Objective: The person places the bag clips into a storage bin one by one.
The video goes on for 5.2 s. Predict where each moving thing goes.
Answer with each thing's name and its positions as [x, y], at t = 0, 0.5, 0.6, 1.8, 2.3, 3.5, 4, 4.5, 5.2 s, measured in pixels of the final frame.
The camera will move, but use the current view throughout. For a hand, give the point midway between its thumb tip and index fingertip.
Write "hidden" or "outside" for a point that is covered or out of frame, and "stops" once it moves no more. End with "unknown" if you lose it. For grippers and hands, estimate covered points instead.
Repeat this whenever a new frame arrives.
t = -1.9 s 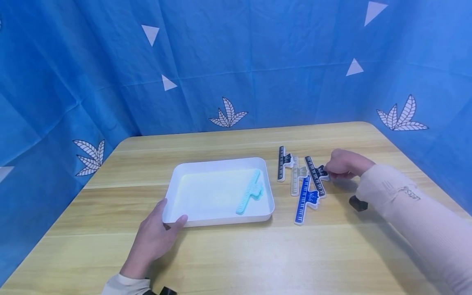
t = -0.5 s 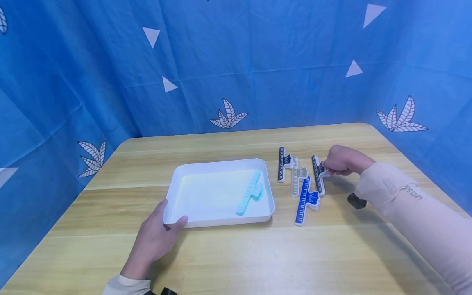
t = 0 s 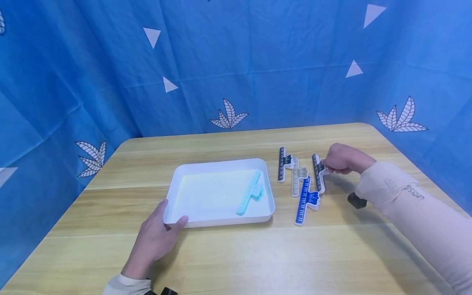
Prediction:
black piano-pattern bag clip: [319, 173] [317, 171] [317, 170] [311, 166] [309, 166] [303, 164] [301, 165] [299, 164] [296, 165]
right hand: [325, 169] [324, 168] [323, 168] [317, 162] [314, 163] [308, 160] [304, 160] [303, 160] [300, 161]

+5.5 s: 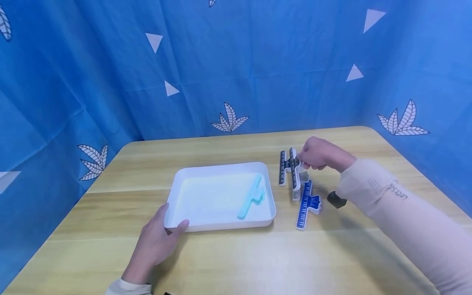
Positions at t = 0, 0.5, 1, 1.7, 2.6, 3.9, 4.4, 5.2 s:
black piano-pattern bag clip: [296, 168] [291, 168] [289, 168] [285, 169] [280, 168] [272, 171] [268, 171] [263, 175]
right hand: [299, 163] [296, 163] [294, 163] [289, 163] [282, 163] [274, 165] [270, 165] [264, 168]

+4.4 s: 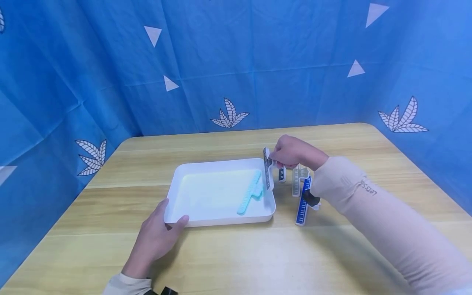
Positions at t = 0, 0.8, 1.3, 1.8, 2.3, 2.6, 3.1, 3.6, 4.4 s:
black piano-pattern bag clip: [268, 168] [264, 172] [261, 173] [258, 174] [257, 175] [254, 177] [250, 178] [247, 180] [242, 184]
right hand: [270, 162] [265, 164] [262, 166] [258, 167] [256, 167] [255, 169] [251, 170] [247, 172] [241, 177]

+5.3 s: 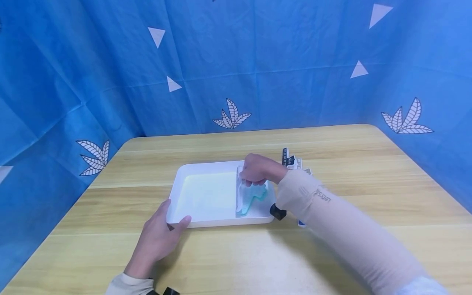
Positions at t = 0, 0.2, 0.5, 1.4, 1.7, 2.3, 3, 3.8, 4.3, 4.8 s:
right hand: [241, 182] [241, 183] [239, 184] [240, 183] [240, 182] [246, 185] [260, 178] [280, 171] [293, 170] [302, 171]

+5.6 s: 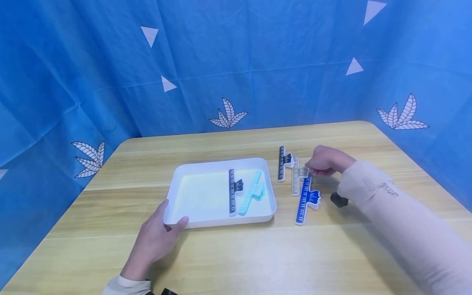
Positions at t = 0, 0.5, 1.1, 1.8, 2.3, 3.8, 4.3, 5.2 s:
clear bag clip: [297, 175] [297, 175] [298, 175] [300, 173] [302, 173] [299, 172] [296, 168] [288, 163]
right hand: [309, 171] [307, 174] [307, 174] [307, 171] [306, 170] [303, 167] [301, 167] [295, 163]

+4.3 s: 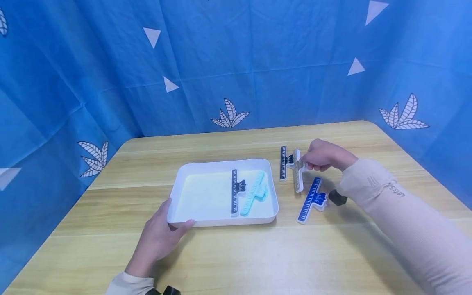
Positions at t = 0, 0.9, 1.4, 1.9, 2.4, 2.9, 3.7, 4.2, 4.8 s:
clear bag clip: [299, 170] [293, 167] [290, 167] [287, 167] [284, 167] [280, 166] [274, 166] [268, 168] [263, 172]
right hand: [303, 166] [296, 163] [292, 162] [288, 161] [285, 162] [282, 159] [275, 159] [270, 162] [265, 164]

